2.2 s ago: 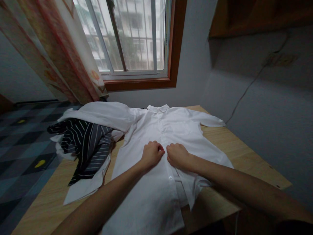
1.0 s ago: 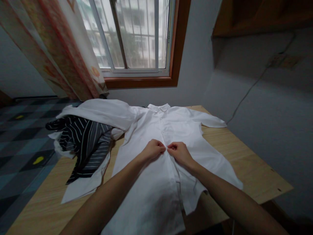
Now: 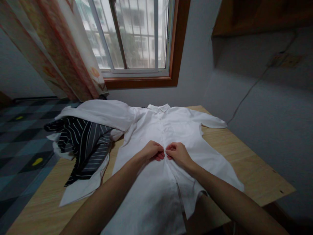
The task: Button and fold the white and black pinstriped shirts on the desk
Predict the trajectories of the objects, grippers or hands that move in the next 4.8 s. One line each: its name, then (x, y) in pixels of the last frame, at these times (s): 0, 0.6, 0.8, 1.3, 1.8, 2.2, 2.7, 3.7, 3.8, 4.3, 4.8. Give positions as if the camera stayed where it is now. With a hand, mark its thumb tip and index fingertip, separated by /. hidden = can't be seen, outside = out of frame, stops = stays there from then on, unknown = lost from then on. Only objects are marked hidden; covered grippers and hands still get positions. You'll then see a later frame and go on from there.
left hand: (166, 151)/(164, 153) (163, 152)/(164, 153) (163, 152)/(163, 154) (162, 147)/(162, 149) (164, 158)/(165, 157) (172, 182)/(172, 178) (175, 184)/(173, 184) (176, 176)/(171, 177) (175, 174)/(171, 175) (174, 172)/(172, 173) (177, 174)/(173, 174)
right hand: (166, 151)/(166, 151) (166, 151)/(166, 152) (167, 150)/(167, 151) (172, 157)/(172, 153) (178, 184)/(178, 179) (179, 178)/(180, 172) (188, 174)/(188, 175) (177, 170)/(176, 171) (176, 170)/(176, 171) (176, 171)/(175, 169) (176, 173)/(176, 172)

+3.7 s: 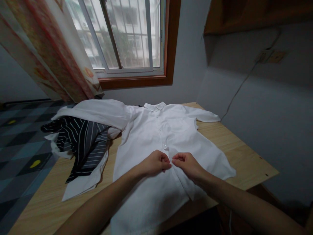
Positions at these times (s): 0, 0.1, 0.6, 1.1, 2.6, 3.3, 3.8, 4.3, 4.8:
left hand: (171, 167)/(167, 169) (171, 165)/(167, 167) (170, 164)/(168, 165) (172, 166)/(169, 166) (166, 168)/(163, 171) (168, 190)/(171, 162) (161, 144)/(157, 131) (156, 146)/(153, 133) (155, 140)/(152, 130)
right hand: (172, 161)/(172, 162) (171, 161)/(172, 163) (171, 162)/(171, 161) (171, 164)/(171, 164) (172, 160)/(173, 163) (186, 171)/(183, 151) (183, 124)/(186, 115) (190, 124)/(196, 120) (190, 122)/(190, 123)

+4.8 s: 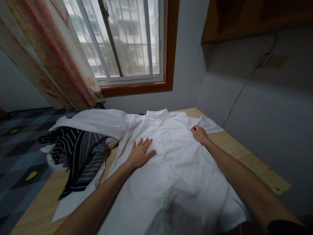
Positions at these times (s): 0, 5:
white button-up shirt: (165, 157) (183, 163)
right hand: (192, 129)/(192, 131) (211, 134)/(210, 127)

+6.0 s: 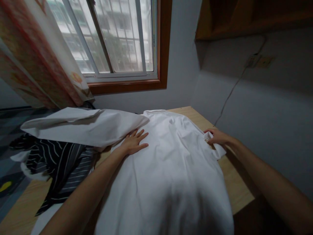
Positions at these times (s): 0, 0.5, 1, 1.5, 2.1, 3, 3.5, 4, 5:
left hand: (148, 145)/(148, 134) (148, 143)/(146, 132) (149, 140)/(145, 130) (148, 140)/(145, 130) (128, 125)/(122, 119) unknown
right hand: (208, 140)/(204, 135) (221, 127)/(218, 122) (248, 105)/(246, 106) (208, 128)/(204, 124) (170, 137)/(172, 128) unknown

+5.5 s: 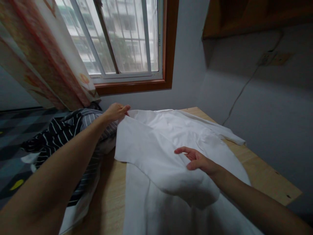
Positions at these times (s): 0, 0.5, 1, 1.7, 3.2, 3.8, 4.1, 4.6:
white button-up shirt: (175, 160) (173, 155) (173, 155) (176, 156) (178, 159) (180, 159) (179, 165) (178, 164)
left hand: (130, 106)/(126, 117) (130, 113)/(119, 119) (130, 118)/(119, 121) (153, 166)/(156, 148) (174, 206)/(182, 176) (175, 194)/(180, 173) (174, 147)/(174, 145) (180, 134)/(182, 136)
right hand: (187, 169)/(175, 152) (179, 171)/(170, 163) (187, 170)/(175, 164) (167, 197)/(161, 166) (225, 129)/(225, 128) (209, 111)/(211, 113) (196, 142)/(194, 130) (224, 146)/(224, 143)

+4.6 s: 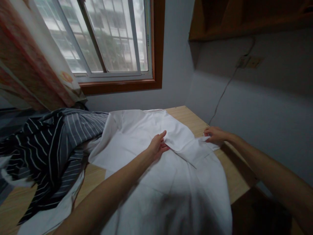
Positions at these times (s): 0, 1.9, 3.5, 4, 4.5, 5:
white button-up shirt: (165, 161) (165, 160) (164, 153) (165, 154) (164, 153) (166, 155)
right hand: (206, 141)/(206, 139) (184, 119)/(186, 119) (187, 115)/(187, 112) (180, 130)/(181, 124) (173, 143)/(174, 133) (180, 133)/(183, 126)

